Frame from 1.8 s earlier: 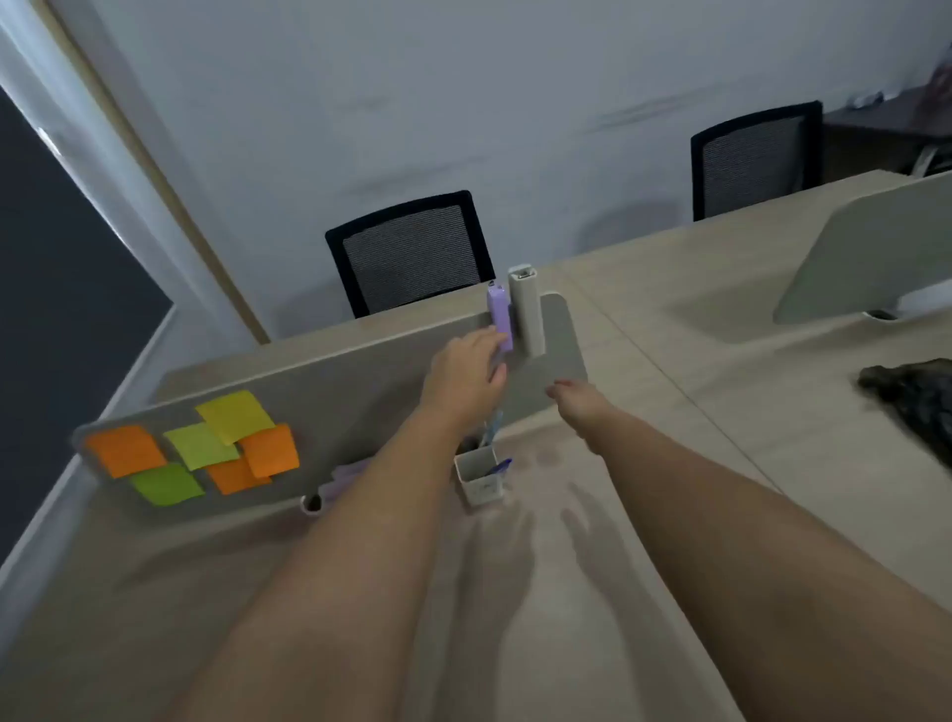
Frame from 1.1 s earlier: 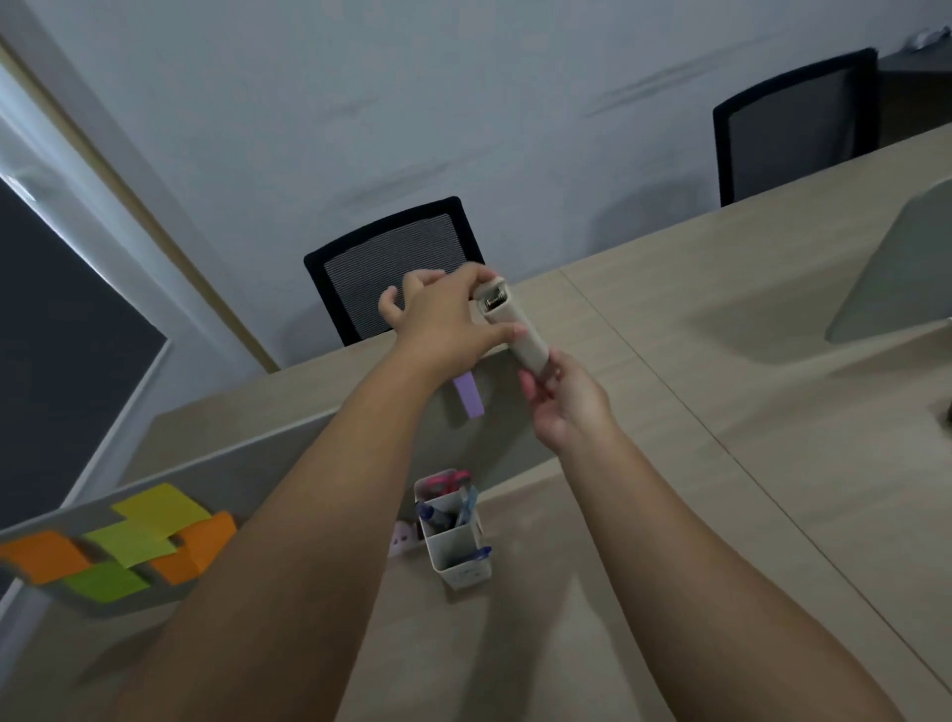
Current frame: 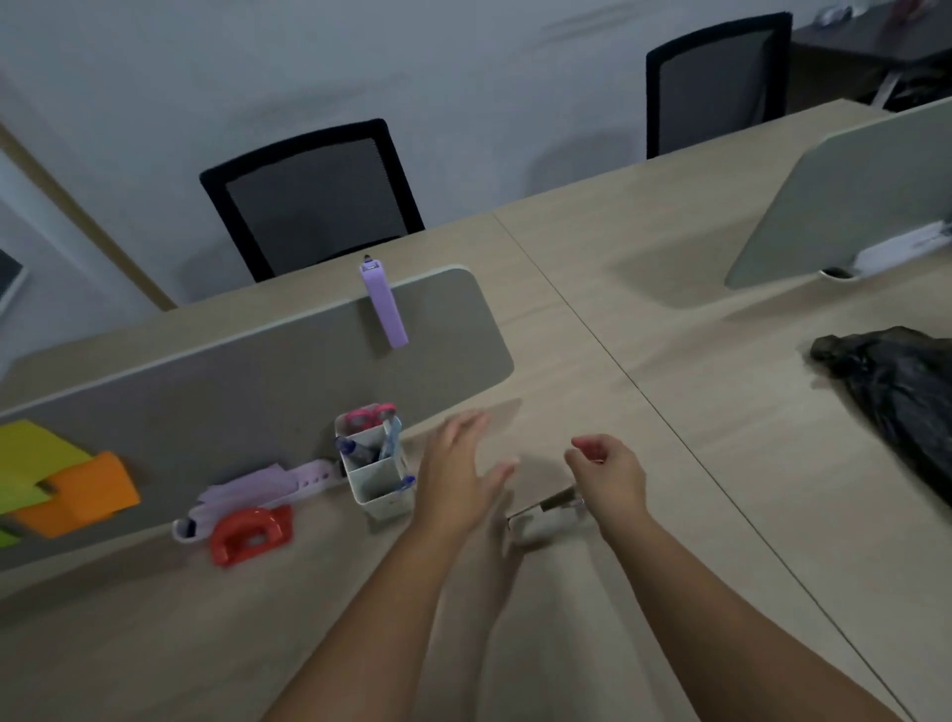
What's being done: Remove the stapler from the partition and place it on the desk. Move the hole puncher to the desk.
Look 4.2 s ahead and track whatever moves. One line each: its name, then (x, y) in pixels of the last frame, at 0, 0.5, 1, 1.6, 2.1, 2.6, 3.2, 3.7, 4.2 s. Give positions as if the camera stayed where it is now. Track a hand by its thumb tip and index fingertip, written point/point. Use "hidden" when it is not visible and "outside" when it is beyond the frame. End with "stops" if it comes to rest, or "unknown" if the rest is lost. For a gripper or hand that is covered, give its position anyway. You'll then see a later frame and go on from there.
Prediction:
purple stapler: (384, 302) (385, 301) (499, 380) (581, 578) (551, 599) stops
red hole puncher: (250, 534) (250, 534) (250, 534) (250, 534) (250, 534) (250, 534) (250, 534) (250, 534) (293, 573)
left hand: (517, 459)/(490, 412) (389, 296)/(379, 255) (483, 410)/(476, 377) (564, 604)/(552, 582) (453, 607)/(442, 587) outside outside (208, 602)/(197, 573) (257, 595)/(258, 579)
right hand: (572, 451)/(572, 445) (402, 335)/(394, 341) (540, 379)/(541, 373) (614, 577)/(620, 570) (547, 549)/(540, 538) outside (275, 681)/(275, 665) (283, 568)/(300, 537) (310, 577)/(317, 568)

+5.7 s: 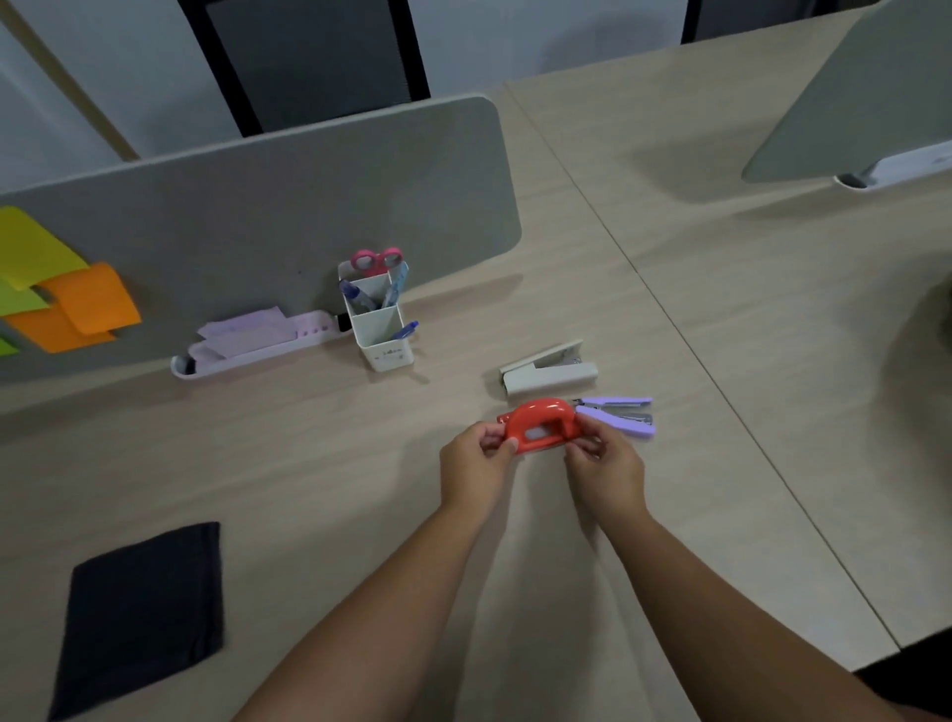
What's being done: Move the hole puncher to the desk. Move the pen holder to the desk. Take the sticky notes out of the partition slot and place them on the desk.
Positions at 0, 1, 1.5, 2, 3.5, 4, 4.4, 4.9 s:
white pen holder with pens: (378, 314) (432, 304) (627, 309) (621, 328) (631, 336) stops
lilac sticky note pad: (245, 332) (245, 332) (245, 332) (245, 332) (274, 357) (506, 468) (584, 497) (605, 481)
left hand: (513, 442)/(507, 433) (410, 342)/(412, 310) (627, 346)/(621, 322) (608, 361)/(591, 342) (232, 369)/(231, 358) (466, 475)/(460, 461) (552, 497)/(532, 455) (435, 501)/(426, 489)
right hand: (577, 450)/(577, 417) (458, 337)/(446, 317) (679, 340)/(660, 318) (672, 372)/(679, 346) (297, 345)/(290, 340) (532, 449)/(533, 433) (617, 483)/(617, 464) (508, 493)/(495, 481)

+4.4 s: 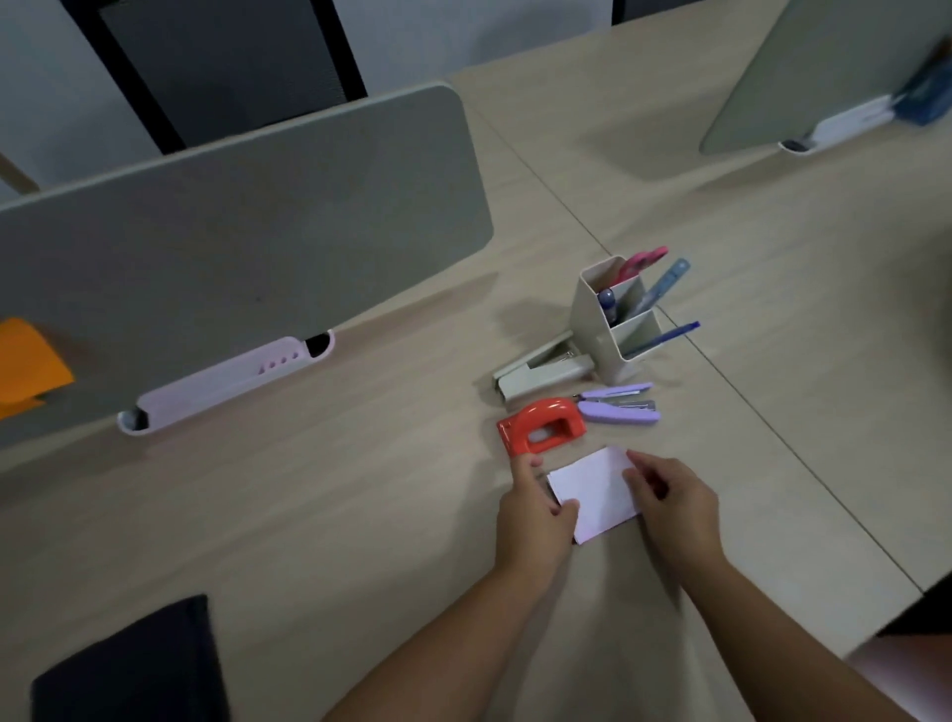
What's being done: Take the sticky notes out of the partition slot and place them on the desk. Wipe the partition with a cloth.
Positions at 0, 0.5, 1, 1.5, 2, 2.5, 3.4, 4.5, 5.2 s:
black folded cloth: (134, 670) (134, 670) (136, 713) outside (155, 609) (135, 323) (198, 217) (260, 174) (235, 316)
lilac sticky note pad: (597, 493) (614, 473) (614, 473) (614, 473) (614, 473) (614, 473) hidden hidden hidden
left hand: (570, 501)/(543, 461) (450, 529)/(438, 517) (90, 703)/(32, 709) (68, 719)/outside (107, 644)/(110, 587) (110, 380)/(95, 376) outside (108, 187)/(112, 166) (70, 199)/(82, 168)
right hand: (633, 476)/(629, 455) (527, 506)/(512, 496) (207, 641)/(215, 607) (168, 649)/(170, 614) (205, 591)/(191, 566) (168, 296)/(151, 258) (206, 223)/(171, 180) (269, 195)/(215, 135) (248, 338)/(196, 328)

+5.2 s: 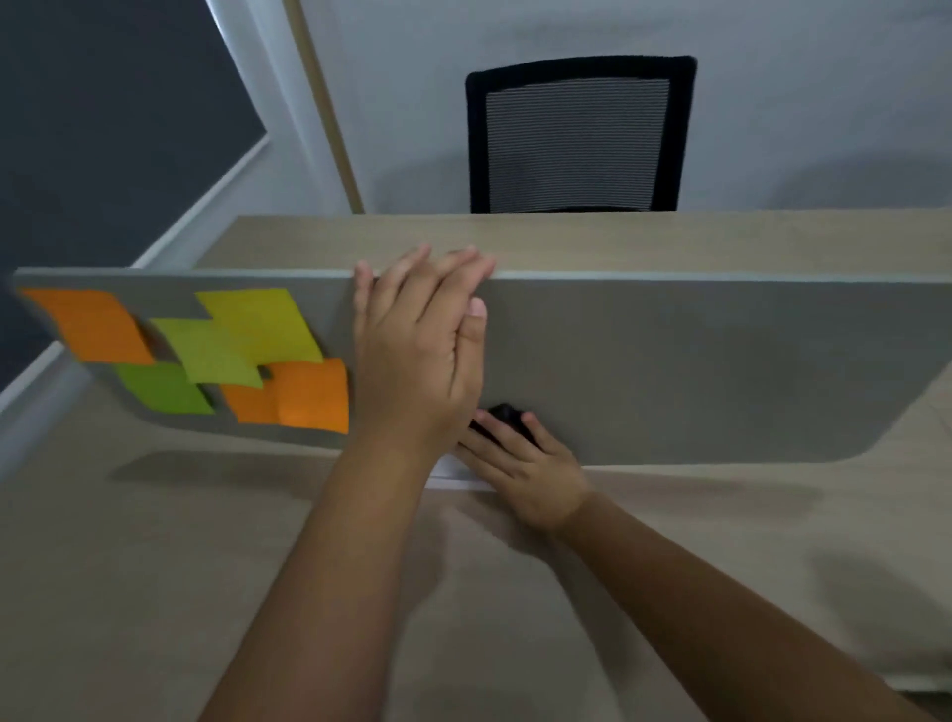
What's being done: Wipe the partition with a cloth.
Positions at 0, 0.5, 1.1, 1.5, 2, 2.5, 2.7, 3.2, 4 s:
black folded cloth: (503, 421) (423, 346) (430, 363) (595, 330) (631, 346) (657, 388) (802, 325) (671, 372) (801, 379)
left hand: (466, 292)/(484, 258) (331, 322)/(329, 260) (275, 306)/(290, 261) (415, 325)/(432, 262) (485, 335)/(507, 263) (494, 330)/(507, 259) (505, 331)/(516, 259) (587, 327)/(612, 251) (584, 329)/(611, 255)
right hand: (503, 449)/(461, 417) (434, 383)/(384, 339) (438, 388)/(387, 349) (596, 346)/(547, 300) (633, 362)/(584, 331) (667, 409)/(609, 387) (793, 329)/(828, 262) (649, 375)/(723, 348) (928, 383)/(949, 402)

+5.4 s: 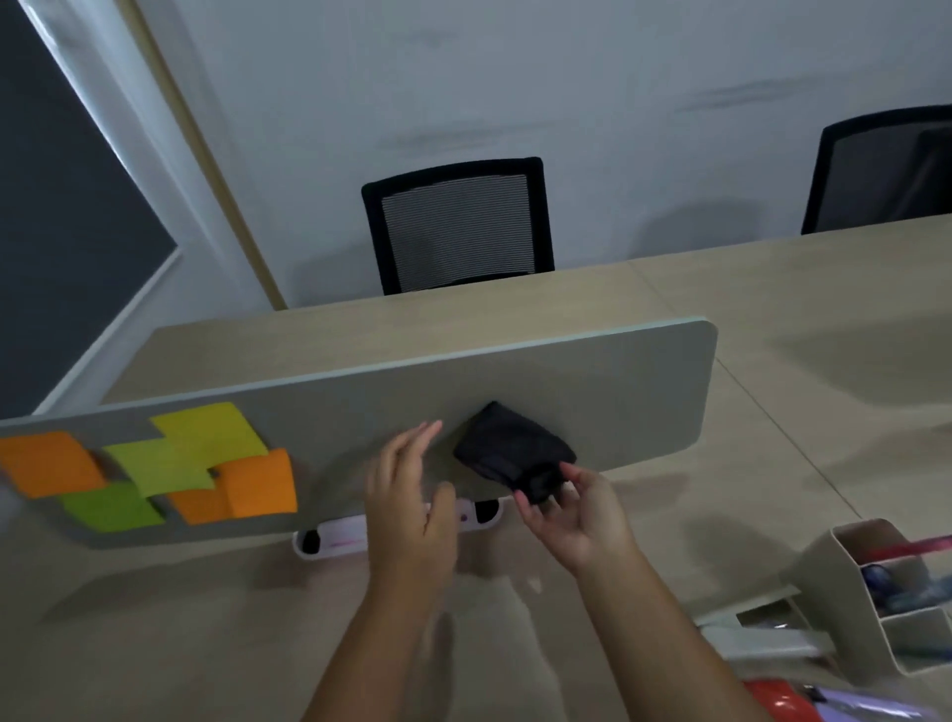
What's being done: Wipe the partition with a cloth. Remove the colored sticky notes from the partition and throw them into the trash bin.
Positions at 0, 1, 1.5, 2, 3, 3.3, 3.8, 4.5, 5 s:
black folded cloth: (513, 450) outside outside outside outside stops
orange sticky note: (259, 484) (259, 484) (259, 484) (259, 484) (266, 477) (245, 514) (226, 490) (217, 511) (242, 591)
lime yellow sticky note: (159, 466) (159, 466) (159, 466) (159, 466) (159, 466) (166, 469) (37, 452) (66, 491) (128, 516)
yellow sticky note: (210, 433) (210, 433) (210, 433) (210, 433) (210, 433) (210, 433) (230, 452) (218, 552) (245, 640)
orange sticky note: (199, 505) (199, 505) (199, 505) (199, 505) (199, 505) (199, 505) (199, 505) (178, 524) (202, 611)
orange sticky note: (49, 463) (49, 463) (49, 463) (49, 463) (49, 463) (49, 463) (49, 463) (58, 445) (98, 498)
green sticky note: (112, 508) (112, 508) (112, 508) (112, 508) (112, 508) (112, 508) (112, 508) (112, 508) (145, 483)
left hand: (441, 481)/(443, 422) outside outside outside (156, 522)/(162, 509) (156, 474)/(170, 479) (27, 455)/(27, 471) (56, 494)/(56, 491) (109, 517)/(124, 527)
right hand: (556, 470)/(543, 466) outside outside outside (276, 483)/(289, 483) (258, 515)/(260, 517) (237, 491)/(265, 470) (225, 512)/(236, 505) (254, 592)/(263, 580)

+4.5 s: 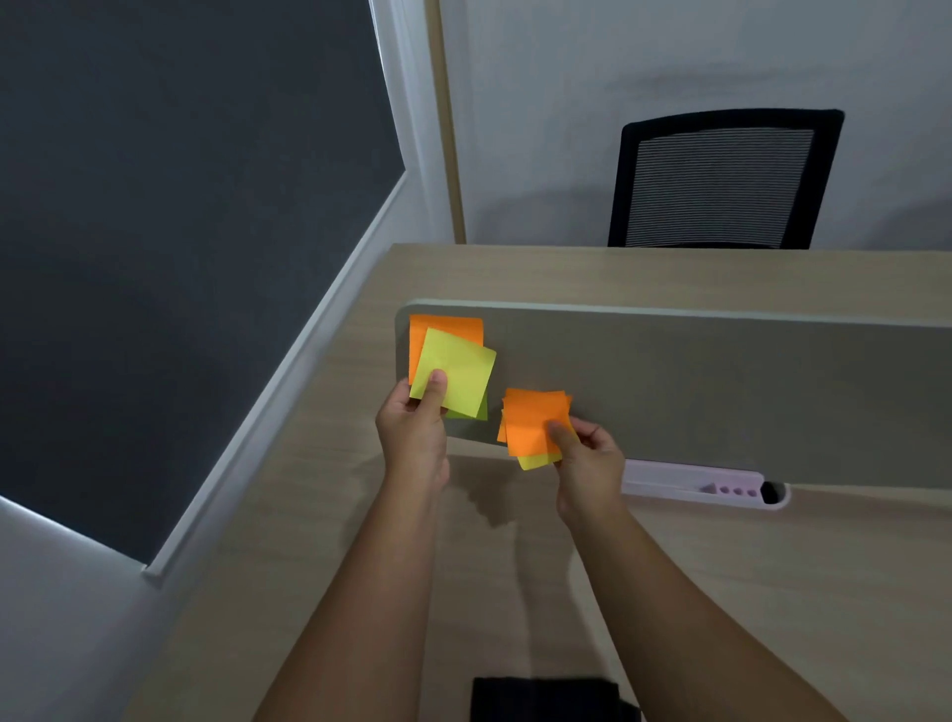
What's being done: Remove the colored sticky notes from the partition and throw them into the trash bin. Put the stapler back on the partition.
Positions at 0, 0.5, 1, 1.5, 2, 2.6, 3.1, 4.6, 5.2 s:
orange sticky note: (537, 423) (554, 501) (590, 526) outside outside outside outside hidden hidden
lime yellow sticky note: (454, 374) (457, 407) (451, 444) outside outside outside outside hidden hidden
yellow sticky note: (534, 460) (557, 546) (597, 577) outside outside outside hidden hidden hidden
orange sticky note: (506, 426) (522, 509) (553, 538) hidden hidden hidden hidden hidden hidden
orange sticky note: (442, 332) (431, 385) (418, 426) outside outside outside outside hidden hidden
green sticky note: (476, 411) (472, 382) (470, 415) outside outside hidden hidden hidden hidden
left hand: (440, 375)/(441, 372) (450, 405)/(439, 415) (443, 445)/(414, 443) outside outside outside outside outside outside
right hand: (546, 426)/(560, 422) (566, 506)/(578, 497) (604, 535)/(623, 510) outside outside outside outside outside outside

